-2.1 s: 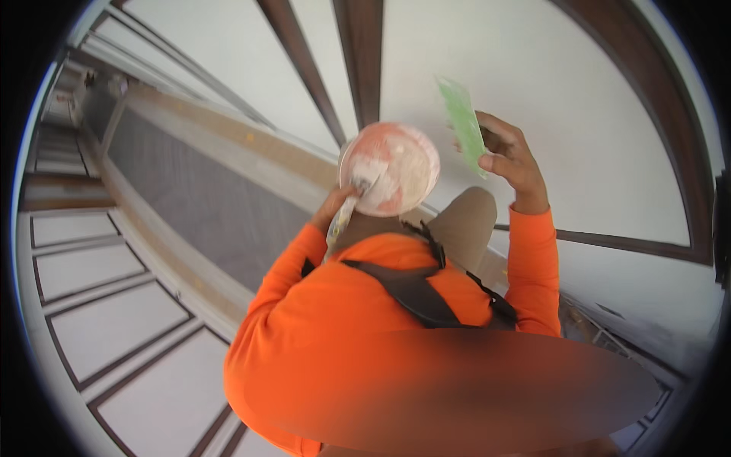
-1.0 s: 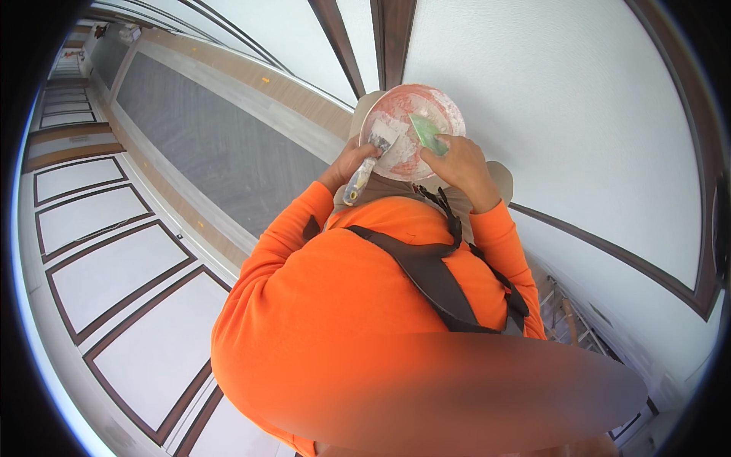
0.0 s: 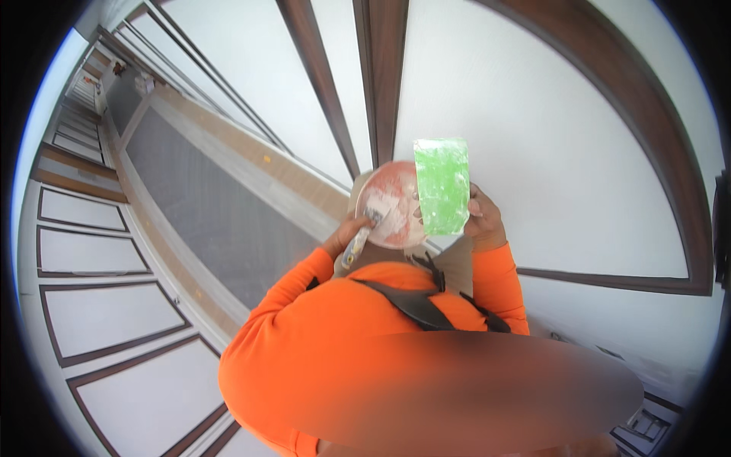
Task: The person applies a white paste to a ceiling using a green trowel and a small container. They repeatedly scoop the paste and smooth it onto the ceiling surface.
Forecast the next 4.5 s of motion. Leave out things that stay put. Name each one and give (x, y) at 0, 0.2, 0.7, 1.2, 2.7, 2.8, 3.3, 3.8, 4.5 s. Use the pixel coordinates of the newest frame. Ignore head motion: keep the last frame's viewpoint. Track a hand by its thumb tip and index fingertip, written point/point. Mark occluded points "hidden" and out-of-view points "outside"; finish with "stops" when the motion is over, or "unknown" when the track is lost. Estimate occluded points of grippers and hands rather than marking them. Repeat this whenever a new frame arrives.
green plastic trowel: (442, 186) (468, 138) hidden hidden hidden hidden hidden hidden hidden
pink paste container: (393, 205) (398, 203) (395, 196) (394, 195) (402, 176) (401, 176) (394, 195) stops
metal putty knife: (362, 234) (361, 232) (357, 224) (357, 220) hidden hidden (359, 219) stops
right hand: (471, 201)/(430, 175) (478, 185)/(450, 105) unknown

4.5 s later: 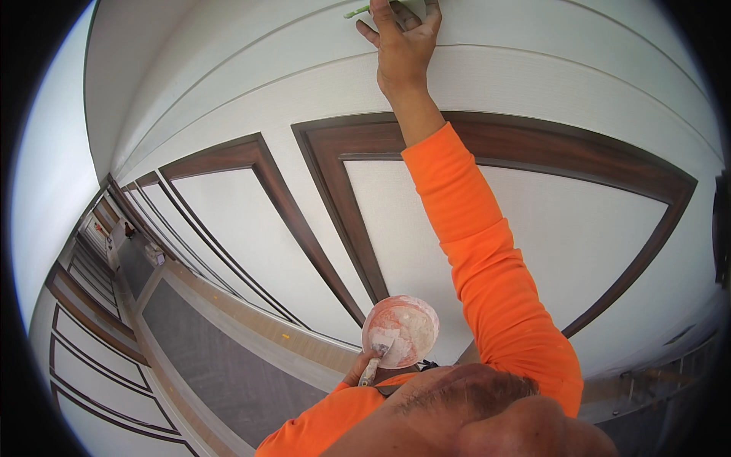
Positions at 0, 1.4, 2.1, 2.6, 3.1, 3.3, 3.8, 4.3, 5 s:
green plastic trowel: (363, 10) (375, 17) (374, 24) (381, 22) (380, 20) (373, 24) (375, 23) (384, 23) (374, 29)
right hand: (378, 1)/outside (389, 1)/outside (383, 7)/(412, 3) (395, 5)/(424, 2) (397, 4)/outside (381, 12)/(410, 5) (386, 9)/(414, 3) (392, 10)/(421, 4) (383, 15)/(411, 6)

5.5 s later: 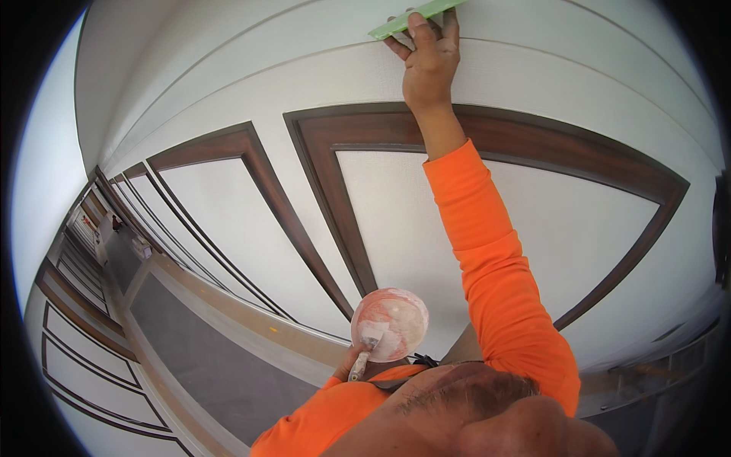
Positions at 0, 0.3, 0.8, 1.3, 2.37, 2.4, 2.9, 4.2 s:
green plastic trowel: (416, 16) (427, 20) (467, 239) (443, 308) (440, 341) (442, 340) (442, 339) (448, 329)
right hand: (414, 16)/outside (434, 18)/outside (490, 264)/(450, 224) (465, 302)/(437, 306) (454, 356)/(444, 331) (455, 355)/(446, 330) (451, 355)/(444, 328) (452, 350)/(454, 324)

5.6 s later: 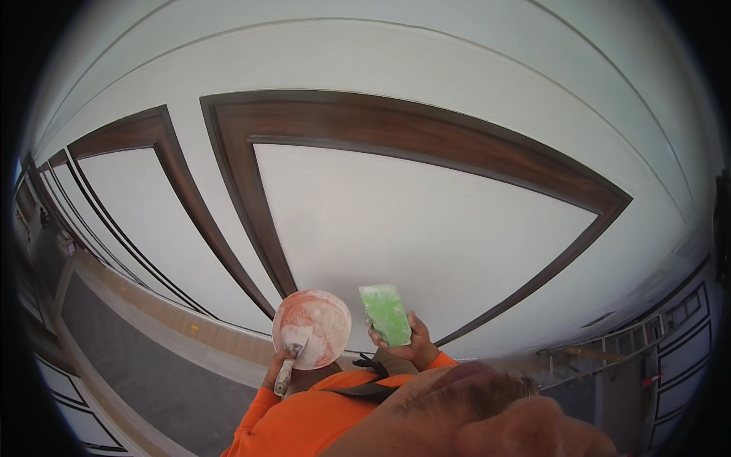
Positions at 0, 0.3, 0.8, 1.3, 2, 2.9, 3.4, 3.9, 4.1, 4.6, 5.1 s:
green plastic trowel: (386, 314) (389, 325) (389, 312) (356, 316) (344, 319) (343, 321) (335, 317) (456, 210) (543, 141) (558, 12) outside
right hand: (410, 313)/(372, 310) (393, 326)/(383, 310) (392, 325)/(398, 304) (364, 320)/(364, 311) (352, 323)/(353, 315) (352, 326)/(345, 319) (368, 325)/(356, 320) (448, 239)/(463, 230) (530, 167)/(547, 167) (582, 40)/(590, 31) (566, 22)/(571, 11)

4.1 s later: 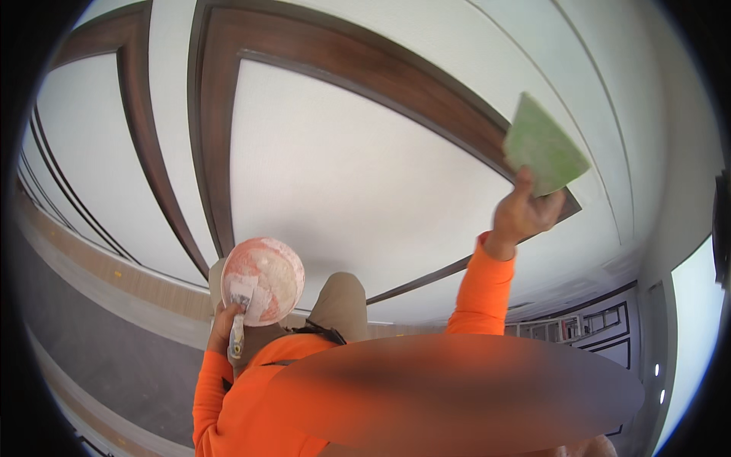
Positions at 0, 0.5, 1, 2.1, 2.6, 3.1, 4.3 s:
green plastic trowel: (541, 146) (593, 58) (581, 38) (581, 33) (583, 38) (587, 43) (577, 35)
right hand: (526, 164)/(536, 167) (601, 86)/(612, 84) (593, 66)/(601, 61) (595, 61)/(598, 56) (596, 64)/(601, 61) (599, 70)/(604, 68) (590, 63)/(595, 60)

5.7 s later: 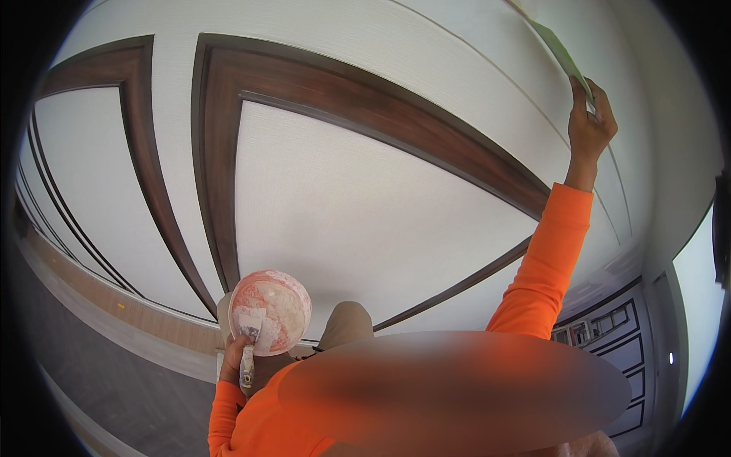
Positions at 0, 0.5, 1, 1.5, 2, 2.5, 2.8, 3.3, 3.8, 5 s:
green plastic trowel: (562, 55) (556, 48) (569, 67) (557, 51) (570, 70) (553, 49) (552, 46) (566, 65) (554, 50) (560, 75)
right hand: (575, 80)/(580, 77) (570, 74)/(574, 69) (582, 93)/(587, 89) (571, 77)/(576, 74) (579, 98)/(586, 94) (568, 75)/(572, 71) (566, 72)/(572, 67) (577, 92)/(583, 88) (568, 77)/(574, 73) (564, 101)/(572, 99)

